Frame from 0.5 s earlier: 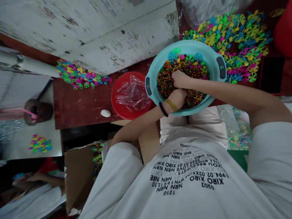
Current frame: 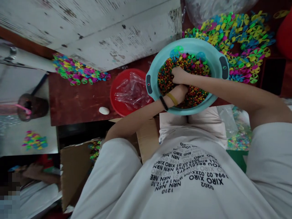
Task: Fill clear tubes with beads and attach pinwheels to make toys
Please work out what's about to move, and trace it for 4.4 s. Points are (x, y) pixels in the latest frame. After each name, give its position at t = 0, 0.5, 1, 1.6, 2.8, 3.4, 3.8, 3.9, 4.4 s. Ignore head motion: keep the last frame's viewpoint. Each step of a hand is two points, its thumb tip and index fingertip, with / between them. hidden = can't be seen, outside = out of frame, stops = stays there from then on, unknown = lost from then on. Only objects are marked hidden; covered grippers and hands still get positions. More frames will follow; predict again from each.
clear bead tube: hidden hidden (183, 87) hidden (187, 81) (194, 65) (197, 61) (199, 62) (189, 74)
clear bead tube: hidden hidden (180, 71) (196, 56) (199, 61) (206, 59) (209, 58) (208, 60) (196, 71)
left hand: (184, 93)/(186, 95) (184, 92)/(187, 96) (181, 86)/(185, 84) (191, 90)/(195, 92) (187, 82)/(188, 78) (189, 63)/(188, 63) (186, 54)/(190, 58) (185, 53)/(188, 58) (180, 67)/(180, 66)
right hand: (176, 81)/(175, 79) (175, 83)/(174, 83) (183, 77)/(183, 75) (194, 64)/(196, 60) (190, 69)/(192, 67) (189, 70)/(194, 64) (192, 66)/(197, 63) (192, 66)/(197, 64) (191, 80)/(194, 78)

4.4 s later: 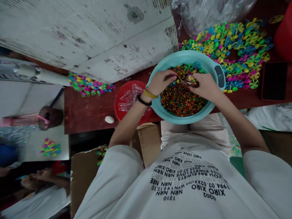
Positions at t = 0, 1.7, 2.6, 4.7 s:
clear bead tube: (187, 83) (187, 89) (178, 90) hidden
clear bead tube: (193, 80) (198, 81) (201, 84) (194, 100)
green pinwheel with pink cap: (172, 79) (174, 87) (161, 72) hidden
left hand: (177, 77)/(178, 76) (181, 92)/(184, 89) (151, 69)/(173, 62) (127, 115)/(136, 105)
right hand: (189, 89)/(192, 87) (186, 96)/(199, 89) (174, 93)/(195, 97) (181, 108)/(189, 104)

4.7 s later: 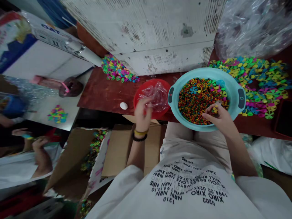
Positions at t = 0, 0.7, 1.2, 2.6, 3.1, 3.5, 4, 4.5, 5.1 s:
clear bead tube: (215, 110) (209, 106) (206, 104) (207, 104) (208, 96) (223, 91) (220, 95) (213, 100) (211, 103)
blue pinwheel with yellow cap: hidden (202, 99) (193, 97) (196, 101) (202, 102) (208, 103) (208, 103) (204, 92) (202, 100)
left hand: (152, 105)/(160, 99) (202, 101)/(205, 100) (195, 101)/(196, 99) (200, 102)/(198, 100) unknown
right hand: (201, 113)/(208, 113) (205, 107)/(209, 108) (210, 106)/(208, 104) (198, 97)/(200, 103) (205, 85)/(205, 95) (226, 79)/(220, 88) (223, 86)/(219, 93) (214, 91)/(213, 99) (212, 98)/(214, 105)

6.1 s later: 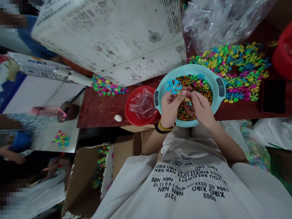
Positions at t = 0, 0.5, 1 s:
clear bead tube: (188, 102) (179, 113) (171, 120)
blue pinwheel with yellow cap: (174, 87) (161, 102) (156, 111)
left hand: (183, 94)/(186, 90) (167, 110)/(176, 100) (157, 115)/(167, 106)
right hand: (186, 93)/(189, 101) (171, 109)/(175, 114) (164, 115)/(169, 120)

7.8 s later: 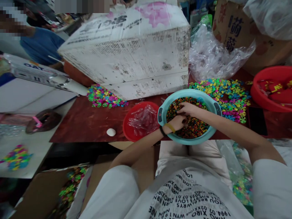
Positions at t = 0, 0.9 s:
left hand: (185, 124)/(187, 124) (186, 107)/(185, 105)
right hand: (175, 109)/(175, 107) (191, 109)/(192, 106)

